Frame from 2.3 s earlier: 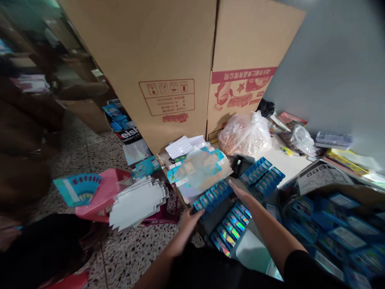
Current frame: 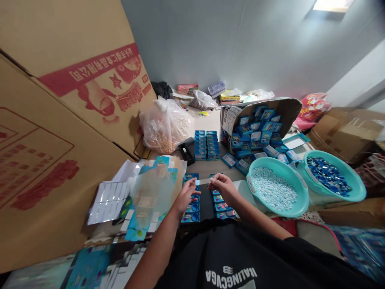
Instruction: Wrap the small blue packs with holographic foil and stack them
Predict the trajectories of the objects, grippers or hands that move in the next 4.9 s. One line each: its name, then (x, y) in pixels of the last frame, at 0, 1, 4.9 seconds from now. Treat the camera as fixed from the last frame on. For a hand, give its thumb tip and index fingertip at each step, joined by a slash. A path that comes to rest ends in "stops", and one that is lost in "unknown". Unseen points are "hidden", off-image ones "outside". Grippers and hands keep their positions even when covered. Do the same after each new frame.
holographic foil strip: (203, 181) (197, 172) hidden
left hand: (197, 183)/(198, 182) (197, 171)/(198, 176) (236, 214)/(230, 208)
right hand: (210, 180)/(214, 183) (200, 167)/(206, 171) (246, 218)/(232, 202)

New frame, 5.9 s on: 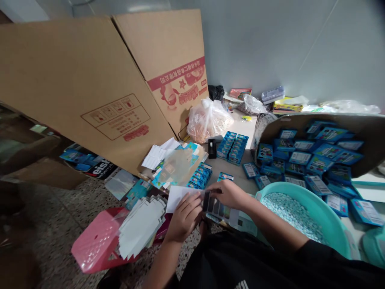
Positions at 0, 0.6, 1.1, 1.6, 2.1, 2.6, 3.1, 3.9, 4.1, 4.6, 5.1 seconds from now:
white sheet of holographic stickers: (202, 204) (242, 174) (234, 173) (234, 173) (234, 173) (233, 174) (224, 170) (204, 193) (204, 194) (234, 172) (235, 170)
holographic foil strip: hidden (197, 177) (207, 174) (207, 170) (206, 167) stops
holographic foil strip: hidden hidden hidden hidden hidden hidden hidden hidden hidden (202, 185) (202, 175)
left hand: (199, 207)/(205, 206) (200, 176)/(197, 174) (204, 168)/(205, 169) (205, 169)/(205, 167) (203, 168)/(201, 161) (196, 170)/(197, 164) (201, 178)/(206, 172) (201, 201)/(208, 193) (201, 199)/(206, 190) (197, 186)/(195, 183) (202, 173)/(202, 175)
right hand: (214, 197)/(207, 202) (220, 172)/(220, 163) (207, 171)/(207, 173) (210, 172)/(210, 167) (209, 173)/(209, 168) (219, 171)/(219, 163) (234, 175)/(233, 177) (214, 193)/(209, 198) (213, 193)/(208, 198) (243, 173)/(240, 169) (201, 178)/(201, 178)

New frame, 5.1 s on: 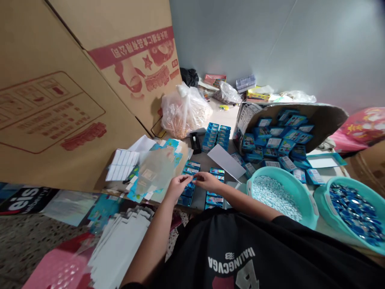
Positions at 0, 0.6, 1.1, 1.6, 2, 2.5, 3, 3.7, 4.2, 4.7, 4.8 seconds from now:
white sheet of holographic stickers: (226, 161) (226, 161) (226, 161) (226, 161) (218, 162) (224, 166) (200, 171) (198, 172) (206, 193) (198, 164) (222, 165)
holographic foil strip: hidden hidden hidden hidden hidden hidden hidden hidden hidden (200, 205) (182, 196)
left hand: (194, 177)/(193, 177) (191, 173)/(191, 176) (190, 174)/(190, 171) (189, 174)/(188, 170) (173, 179)/(175, 177) (175, 194)/(174, 191) (206, 194)/(203, 187) (202, 187)/(187, 183) (206, 197)/(210, 186) (203, 201)/(203, 199) (189, 190)/(181, 187)
right hand: (192, 181)/(191, 180) (193, 177)/(194, 176) (197, 179)/(198, 173) unknown

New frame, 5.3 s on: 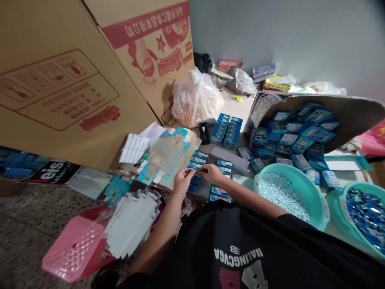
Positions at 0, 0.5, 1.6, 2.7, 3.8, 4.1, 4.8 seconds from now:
white sheet of holographic stickers: (229, 159) (229, 159) (229, 159) (202, 153) (231, 159) (213, 151) (211, 177)
left hand: (194, 169)/(194, 170) (194, 169)/(194, 170) (194, 163)/(190, 164) (228, 164)/(223, 159) (224, 175)/(217, 163) (220, 167)/(216, 168) (215, 177)/(221, 170)
right hand: (196, 174)/(197, 173) (200, 173)/(202, 165) (190, 175)/(190, 176) (231, 167)/(234, 163) (247, 158)/(239, 158) (237, 166)/(230, 159) (230, 174)/(222, 171)

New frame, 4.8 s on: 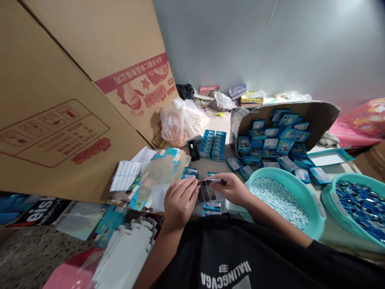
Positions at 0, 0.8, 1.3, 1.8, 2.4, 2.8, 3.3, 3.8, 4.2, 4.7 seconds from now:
white sheet of holographic stickers: (199, 191) (198, 176) (212, 178) stops
holographic foil strip: hidden (194, 194) (170, 205) (181, 194) stops
left hand: (197, 189)/(201, 181) (191, 195)/(188, 191) (178, 202)/(172, 196) (181, 196)/(180, 192) (180, 194)/(179, 188) (184, 193)/(182, 190) (182, 194)/(182, 193) (178, 193)/(177, 194) (188, 199)/(176, 189) (187, 196)/(174, 186)
right hand: (210, 184)/(203, 183) (221, 174)/(219, 170) (222, 178)/(222, 168) (189, 200)/(187, 195) (188, 201)/(187, 192) (187, 203)/(186, 189) (191, 200)/(193, 198) (193, 203)/(193, 201) (199, 201)/(194, 202) (211, 190)/(211, 185)

